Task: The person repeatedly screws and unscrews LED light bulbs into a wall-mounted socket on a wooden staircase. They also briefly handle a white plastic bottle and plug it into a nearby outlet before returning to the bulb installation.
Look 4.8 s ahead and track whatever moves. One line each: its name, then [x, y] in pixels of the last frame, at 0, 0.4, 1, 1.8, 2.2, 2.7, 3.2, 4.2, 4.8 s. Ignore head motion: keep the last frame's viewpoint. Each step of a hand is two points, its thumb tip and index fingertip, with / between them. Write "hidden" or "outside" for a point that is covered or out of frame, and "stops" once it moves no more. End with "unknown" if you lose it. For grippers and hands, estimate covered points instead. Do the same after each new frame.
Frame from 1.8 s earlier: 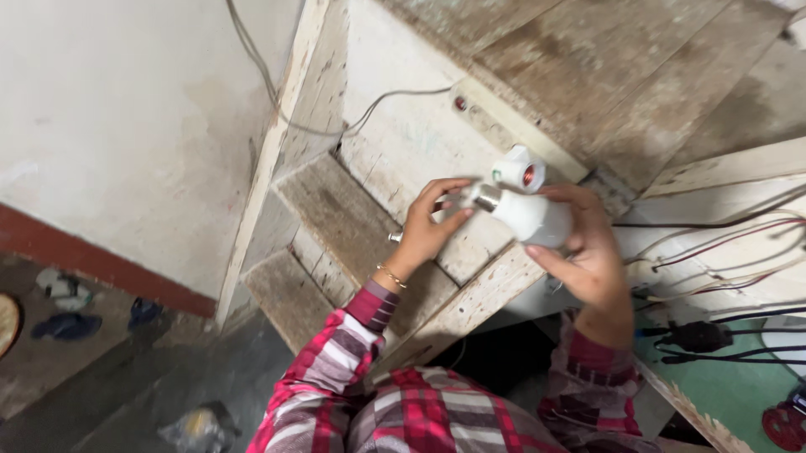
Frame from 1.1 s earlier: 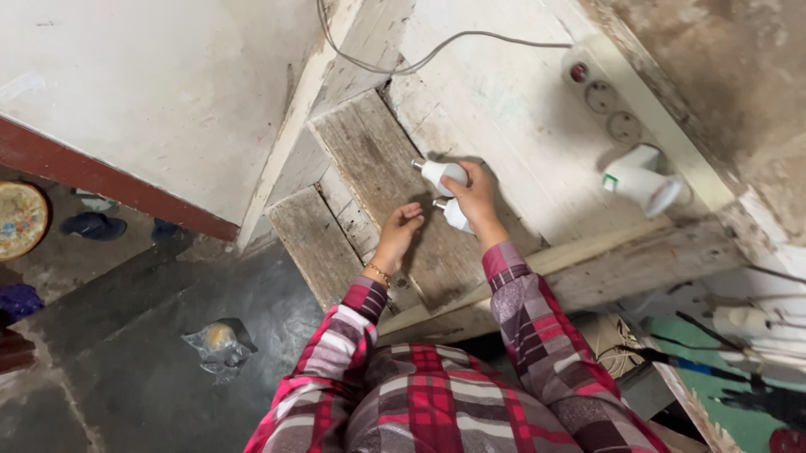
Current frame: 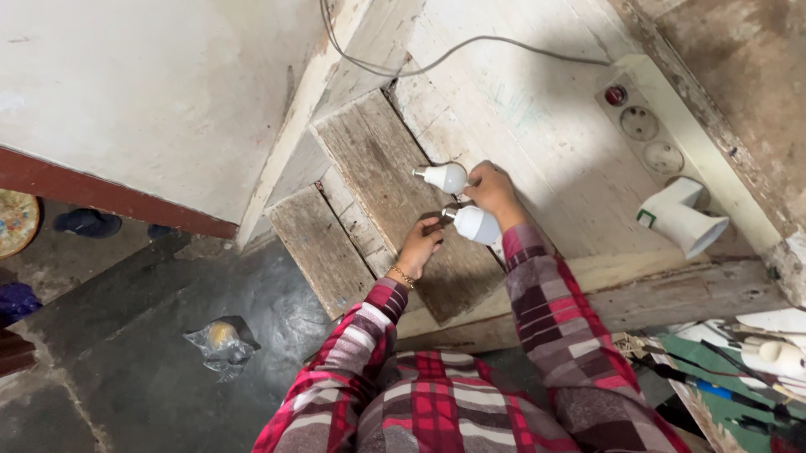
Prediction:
large cylindrical white LED bulb: [474, 224] [471, 228] [476, 212] outside outside outside outside outside outside
left hand: [443, 231]/[439, 219] [459, 245]/[447, 225] [459, 212]/[448, 193] [632, 263]/[640, 207] [662, 252]/[675, 201] stops
right hand: [463, 190]/[472, 175] [469, 242]/[469, 205] [473, 227]/[478, 177] [734, 329]/outside [713, 314]/outside [728, 319]/outside [751, 322]/outside [770, 316]/outside [747, 299]/outside

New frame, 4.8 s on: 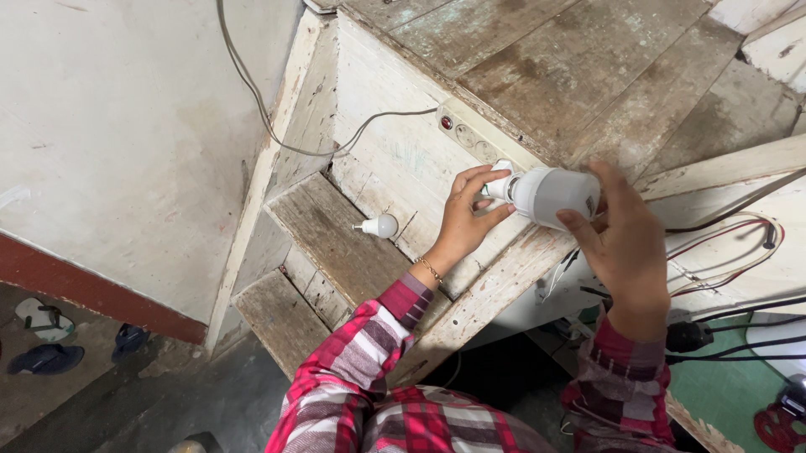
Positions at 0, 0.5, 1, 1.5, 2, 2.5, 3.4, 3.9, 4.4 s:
right hand: [554, 211]/[594, 164] [557, 232]/[589, 178] [560, 232]/[601, 166] [560, 215]/[592, 170] [558, 198]/[590, 183] [552, 208]/[589, 184] [548, 231]/[573, 171] [557, 222]/[590, 166] [549, 216]/[587, 167]

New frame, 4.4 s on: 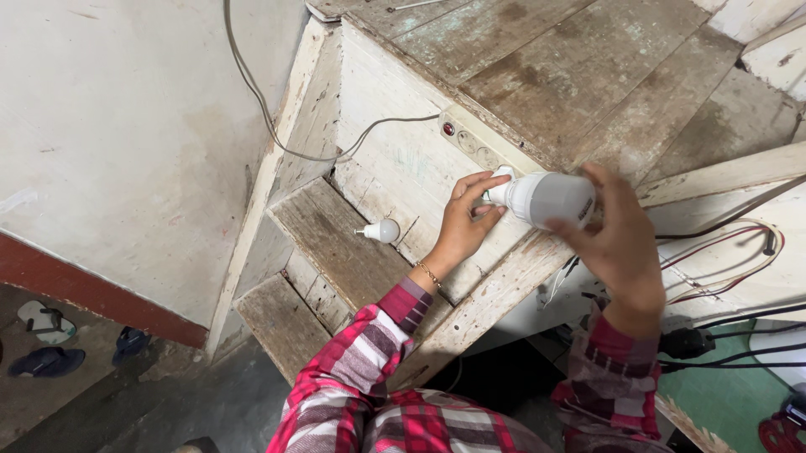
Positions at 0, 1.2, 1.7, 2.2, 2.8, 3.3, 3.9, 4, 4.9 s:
left hand: [503, 210]/[507, 179] [502, 212]/[507, 179] [502, 213]/[499, 175] [502, 224]/[498, 180] stops
right hand: [547, 220]/[583, 171] [530, 224]/[565, 175] [517, 219]/[590, 176] [522, 219]/[587, 177] [541, 211]/[582, 172] [541, 220]/[578, 165] [535, 224]/[579, 160] [546, 206]/[574, 171] [540, 238]/[556, 172]

